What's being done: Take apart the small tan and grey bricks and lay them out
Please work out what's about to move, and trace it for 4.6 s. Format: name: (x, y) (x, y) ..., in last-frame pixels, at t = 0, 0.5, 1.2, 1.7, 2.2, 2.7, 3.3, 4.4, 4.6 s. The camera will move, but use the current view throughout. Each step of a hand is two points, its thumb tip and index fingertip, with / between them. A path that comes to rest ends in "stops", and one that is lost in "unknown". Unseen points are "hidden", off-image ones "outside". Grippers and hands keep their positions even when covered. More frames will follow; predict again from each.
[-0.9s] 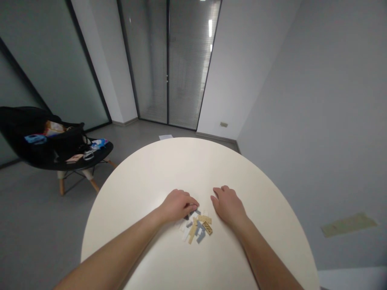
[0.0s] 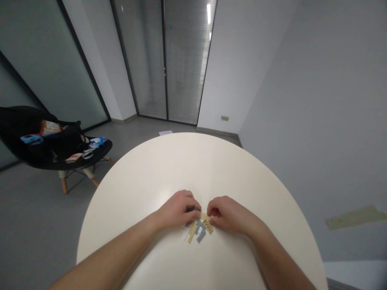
tan flat brick: (205, 217) (204, 217) (204, 209) (199, 196) (231, 176) stops
left hand: (200, 213)/(202, 213) (202, 219)/(203, 217) (202, 211)/(203, 213) (195, 193)/(193, 200) (188, 185)/(190, 193) (191, 192)/(191, 198) (180, 215)/(186, 215) (175, 232)/(182, 217) (174, 227)/(180, 215)
right hand: (215, 221)/(211, 220) (213, 220)/(211, 220) (210, 213)/(208, 215) (203, 200)/(198, 198) (232, 178)/(232, 178) (232, 179)/(231, 179) (235, 179)/(231, 178) (236, 179)/(232, 179) (229, 182)/(225, 185)

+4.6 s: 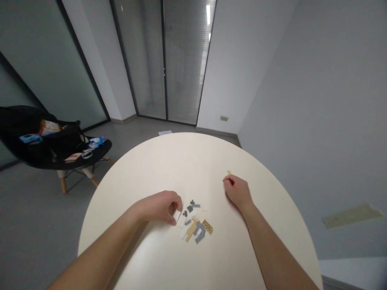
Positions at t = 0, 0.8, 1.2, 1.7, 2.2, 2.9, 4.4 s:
white flat brick: (178, 217) (191, 193) (192, 197) (220, 186) (231, 186) stops
left hand: (174, 224)/(179, 213) (191, 191)/(188, 190) (192, 193)/(188, 192) (190, 198)/(188, 197) (189, 201)/(188, 201) (190, 217)/(199, 209) (191, 220)/(192, 217)
right hand: (227, 181)/(223, 183) (195, 201)/(193, 194) (195, 200)/(192, 197) (222, 184)/(221, 186) (234, 187)/(233, 188) (231, 185)/(231, 187) (231, 180)/(231, 184)

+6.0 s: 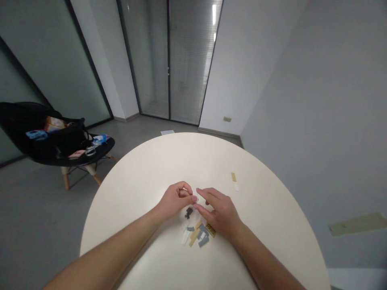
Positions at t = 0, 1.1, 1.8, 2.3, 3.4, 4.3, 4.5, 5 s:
white flat brick: (198, 197) (231, 182) (240, 187) (238, 185) stops
left hand: (198, 199)/(191, 196) (199, 201)/(194, 201) (199, 202)/(193, 201) (198, 201)/(193, 201) (198, 201)/(193, 200) (182, 238)/(191, 223) stops
right hand: (198, 205)/(196, 191) (234, 184)/(230, 182) (245, 189)/(243, 189) (236, 185)/(239, 183) (234, 189)/(233, 189) (239, 190)/(233, 188) (239, 190)/(232, 186) (237, 188)/(233, 184)

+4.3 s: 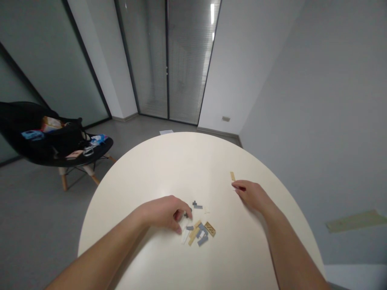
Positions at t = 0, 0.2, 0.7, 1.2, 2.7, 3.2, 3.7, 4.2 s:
white flat brick: (183, 223) (183, 223) (183, 223) (182, 215) (216, 183) (242, 188) (239, 188) (237, 188)
left hand: (182, 237)/(191, 222) (181, 237)/(191, 222) (179, 236)/(188, 223) (181, 223)/(183, 216) (195, 197)/(195, 195) (194, 196)/(193, 199) stops
right hand: (237, 189)/(232, 186) (237, 189)/(231, 185) (235, 187)/(232, 183) (230, 182)/(226, 177) (220, 187)/(217, 185) (247, 189)/(246, 191) (242, 187)/(241, 190) (239, 190)/(235, 187)

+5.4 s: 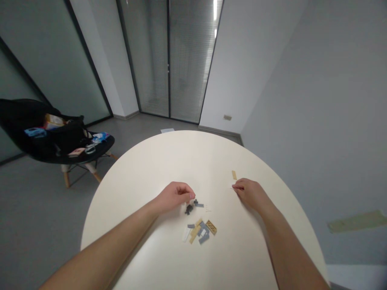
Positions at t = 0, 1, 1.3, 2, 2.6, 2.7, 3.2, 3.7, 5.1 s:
dark grey square brick: (190, 208) (188, 209) (191, 205) (198, 199) (198, 198) (198, 199) (215, 187) (236, 192) (236, 192)
left hand: (194, 197)/(193, 200) (187, 213)/(191, 212) (190, 210)/(192, 206) (197, 199)/(195, 194) (197, 198)/(194, 192) (198, 199)/(194, 193) (196, 195)/(194, 192) (197, 196)/(194, 194) (197, 198)/(195, 197)
right hand: (235, 188)/(232, 189) (221, 188)/(217, 188) (212, 195)/(207, 195) (198, 204)/(195, 199) (202, 203)/(201, 196) (200, 204)/(199, 197) (217, 191)/(214, 187) (236, 195)/(235, 192) (237, 196)/(235, 195)

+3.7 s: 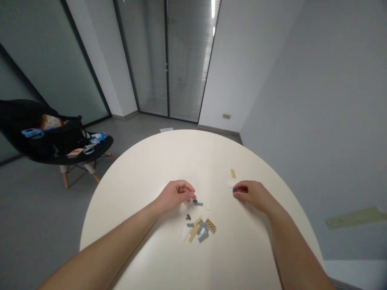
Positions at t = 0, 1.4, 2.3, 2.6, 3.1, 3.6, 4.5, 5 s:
small dark grey piece: (188, 217) (188, 217) (188, 217) (188, 216) (186, 210) (188, 204) stops
small dark grey piece: (195, 201) (195, 201) (195, 201) (195, 201) (195, 201) (194, 203) (216, 193) (234, 201)
left hand: (195, 195)/(193, 193) (196, 197)/(194, 196) (186, 217)/(194, 216) (186, 221)/(194, 219) (182, 212)/(187, 214) (185, 207)/(190, 208) (189, 208)/(190, 207) (190, 208)/(190, 207)
right hand: (235, 193)/(234, 190) (236, 194)/(234, 193) (236, 192)/(234, 192) (232, 179)/(230, 182) (196, 206)/(193, 202) (195, 207)/(193, 206) (219, 196)/(217, 195) (239, 204)/(236, 203)

